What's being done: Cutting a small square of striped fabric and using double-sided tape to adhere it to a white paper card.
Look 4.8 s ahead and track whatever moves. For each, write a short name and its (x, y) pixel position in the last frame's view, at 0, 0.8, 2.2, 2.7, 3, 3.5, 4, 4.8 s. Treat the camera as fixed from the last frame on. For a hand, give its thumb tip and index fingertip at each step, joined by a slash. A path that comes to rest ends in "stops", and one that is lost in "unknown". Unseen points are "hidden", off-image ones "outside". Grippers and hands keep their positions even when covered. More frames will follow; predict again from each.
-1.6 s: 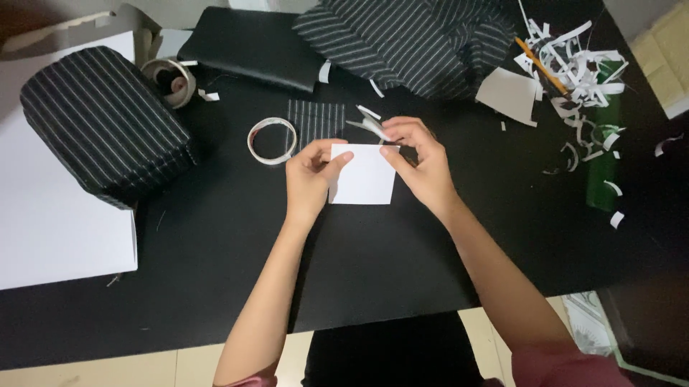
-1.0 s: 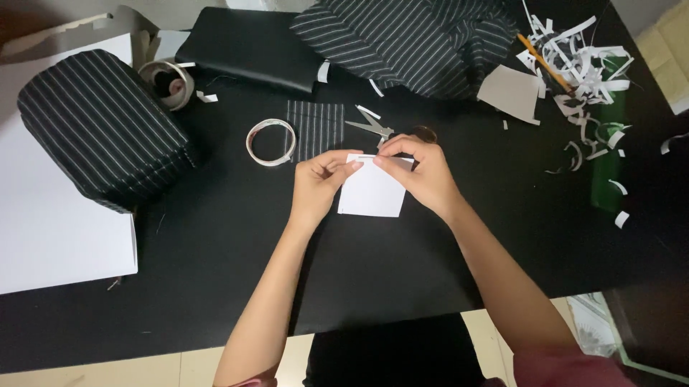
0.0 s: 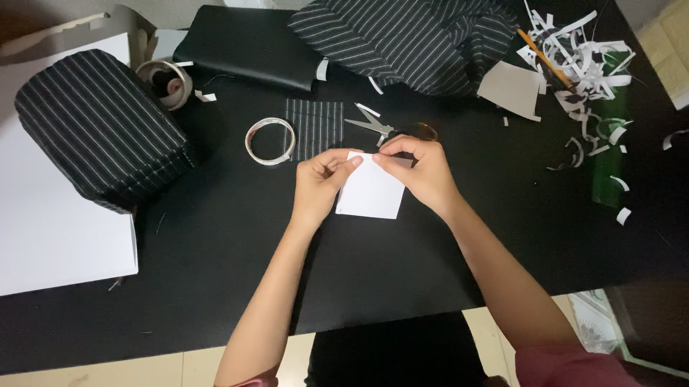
white square paper card: (371, 186) (369, 186) (359, 184) (351, 175) (344, 173) (349, 172) (352, 175) (370, 196)
narrow white tape strip: (368, 110) (368, 110) (368, 110) (368, 110) (364, 106) (369, 102) (388, 107) (378, 164)
left hand: (361, 161)/(362, 155) (361, 162)/(363, 156) (357, 165)/(356, 156) (349, 152)/(342, 147) (342, 147)/(336, 145) (342, 148)/(339, 142) (348, 156)/(341, 144) (375, 173)/(373, 161)
right hand: (379, 158)/(377, 158) (376, 158)/(377, 156) (377, 159)/(373, 157) (388, 121)/(384, 116) (362, 111)/(363, 104) (365, 100)/(365, 101) (389, 113)/(393, 98) (388, 169)/(389, 135)

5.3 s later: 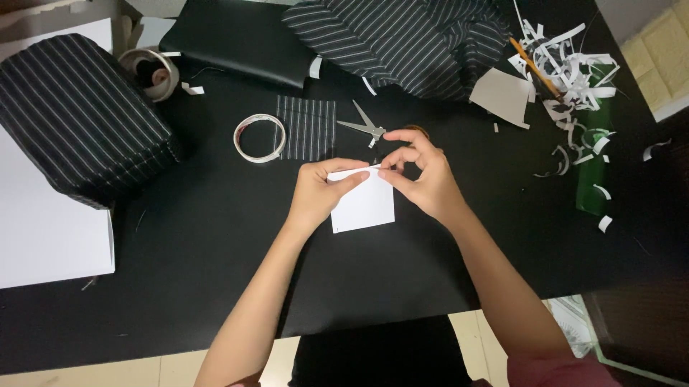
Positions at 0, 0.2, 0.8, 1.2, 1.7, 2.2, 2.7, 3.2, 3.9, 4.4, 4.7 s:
white square paper card: (362, 200) (363, 201) (362, 203) (362, 203) (358, 200) (350, 185) (362, 192) (366, 193) (354, 209) (346, 224) (346, 224)
thin roll of double-sided tape: (259, 138) (259, 138) (259, 138) (259, 138) (259, 138) (259, 138) (259, 138) (259, 138) (263, 136) (296, 110) (359, 148)
small striped fabric square: (306, 128) (306, 128) (306, 128) (306, 128) (306, 128) (306, 128) (306, 128) (306, 128) (306, 128) (331, 127) (326, 126)
left hand: (368, 175)/(368, 164) (369, 176)/(369, 165) (369, 177)/(370, 167) (369, 177)/(369, 167) (363, 173)/(366, 166) (346, 159)/(346, 152) (369, 170)/(365, 164) (369, 171)/(368, 166) (263, 148)/(267, 129) (296, 138)/(292, 136) (374, 175)/(371, 172)
right hand: (381, 175)/(383, 140) (384, 175)/(382, 141) (386, 176)/(381, 142) (386, 177)/(380, 145) (383, 173)/(385, 137) (390, 155)/(386, 145) (388, 158)/(383, 156) (382, 166)/(381, 166) (368, 193)/(363, 177) (394, 152)/(387, 138) (382, 161)/(383, 133)

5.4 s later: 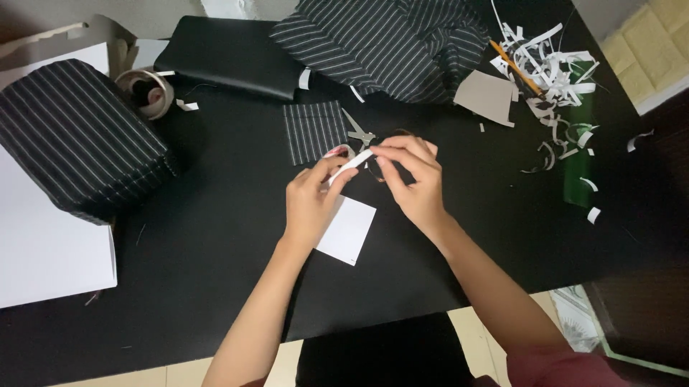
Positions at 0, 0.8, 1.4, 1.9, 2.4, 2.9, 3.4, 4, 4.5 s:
thin roll of double-sided tape: (344, 167) (290, 150) (290, 155) (306, 162) (307, 161) (304, 162) (263, 153) (258, 155) (258, 155)
scissors with black and orange handles: (365, 137) (388, 132) (377, 172) (360, 182) (363, 182) (357, 177) (378, 155) (354, 187) (357, 179)
short white tape strip: hidden hidden hidden hidden hidden (328, 139) (357, 111) (315, 172) (294, 138)
left hand: (359, 173)/(350, 163) (283, 143)/(281, 132) (295, 148)/(295, 136) (314, 158)/(312, 141) (316, 160)/(309, 139) (313, 157)/(306, 137) (284, 171)/(284, 155) (308, 170)/(313, 171) (294, 149)/(293, 143)
right hand: (379, 158)/(371, 150) (404, 161)/(413, 149) (365, 189)/(378, 192) (359, 208)/(382, 206) (361, 207)/(387, 212) (351, 210)/(380, 201) (368, 187)/(402, 181) (381, 198)/(377, 178) (380, 199)/(380, 179)

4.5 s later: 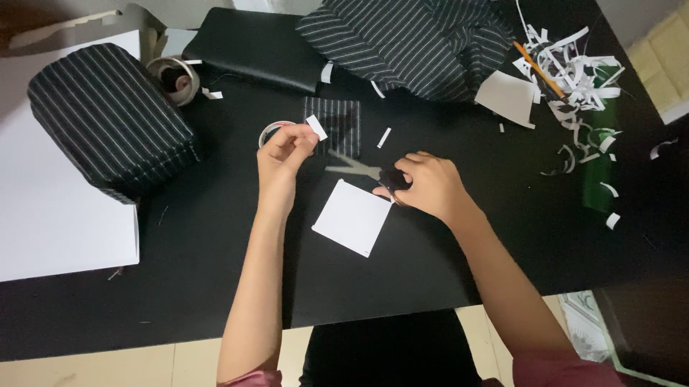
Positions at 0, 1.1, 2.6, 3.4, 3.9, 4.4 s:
scissors with black and orange handles: (374, 172) (368, 178) (368, 179) (370, 181) (369, 179) (400, 139)
short white tape strip: (317, 127) (345, 136) (343, 135) (343, 138) (343, 137) (339, 134)
left hand: (316, 137)/(315, 132) (347, 148)/(320, 114) (345, 147)/(319, 113) (347, 149)/(321, 113) (343, 149)/(320, 115) (342, 144)/(321, 114)
right hand: (396, 193)/(397, 173) (359, 200)/(371, 205) (359, 199)/(381, 211) (360, 204)/(384, 208) (357, 202)/(381, 208) (384, 170)/(418, 156)

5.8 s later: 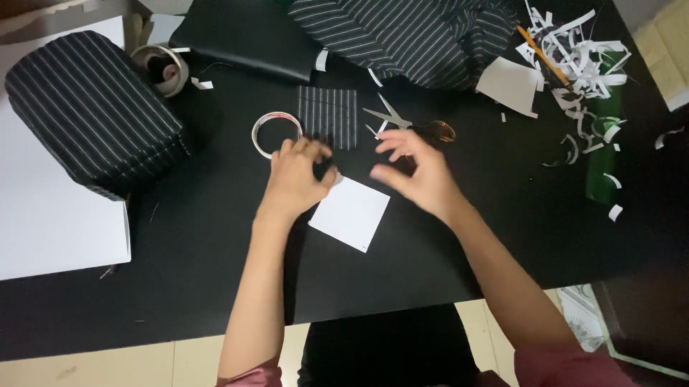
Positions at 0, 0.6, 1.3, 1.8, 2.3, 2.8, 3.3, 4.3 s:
white square paper card: (349, 213) (349, 211) (350, 218) (373, 227) (433, 234) (364, 169) (372, 178) (370, 184)
short white tape strip: (371, 131) (349, 136) (357, 135) (382, 224) (375, 180) (366, 129) (364, 145) (364, 150)
left hand: (331, 171)/(331, 158) (339, 209)/(339, 173) (341, 207)/(341, 189) (342, 157)/(336, 149) (357, 152)/(379, 205) (344, 155)/(343, 124) (360, 152)/(361, 138) (360, 153)/(359, 143)
right hand: (374, 172)/(379, 137) (363, 215)/(355, 144) (369, 212)/(361, 147) (374, 327)/(372, 244) (454, 266)/(448, 264) (375, 148)/(378, 130) (375, 152)/(376, 149) (376, 151)/(373, 156)

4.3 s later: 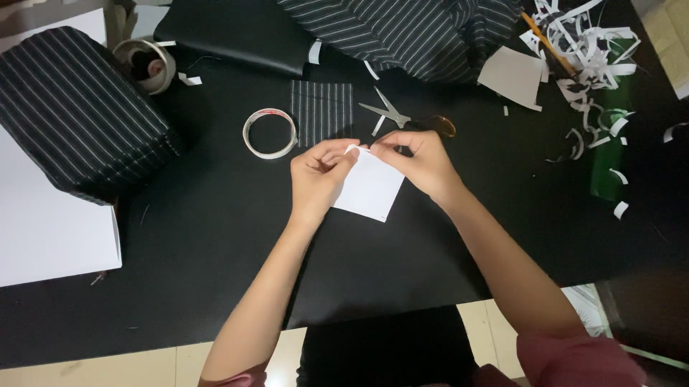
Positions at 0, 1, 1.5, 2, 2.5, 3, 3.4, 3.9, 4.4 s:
white square paper card: (368, 185) (355, 171) (345, 159) (338, 153) (341, 163) (348, 159) (353, 164) (359, 181) (360, 184)
narrow white tape strip: (383, 99) (383, 99) (383, 99) (378, 94) (376, 95) (400, 68) (387, 129) (376, 154) (376, 158)
left hand: (356, 153)/(355, 142) (341, 145)/(329, 133) (329, 137)/(317, 127) (319, 131)/(315, 132) (329, 133)/(320, 132) (335, 139)/(324, 132) (352, 151)/(343, 140) (372, 164)/(366, 157) (376, 168)/(368, 159)
right hand: (374, 150)/(371, 155) (375, 145)/(372, 147) (409, 105)/(406, 103) (385, 103)/(387, 102) (384, 104)/(385, 103) (405, 83)/(403, 76) (395, 134)/(396, 136) (387, 159)/(384, 160) (386, 159)/(384, 163)

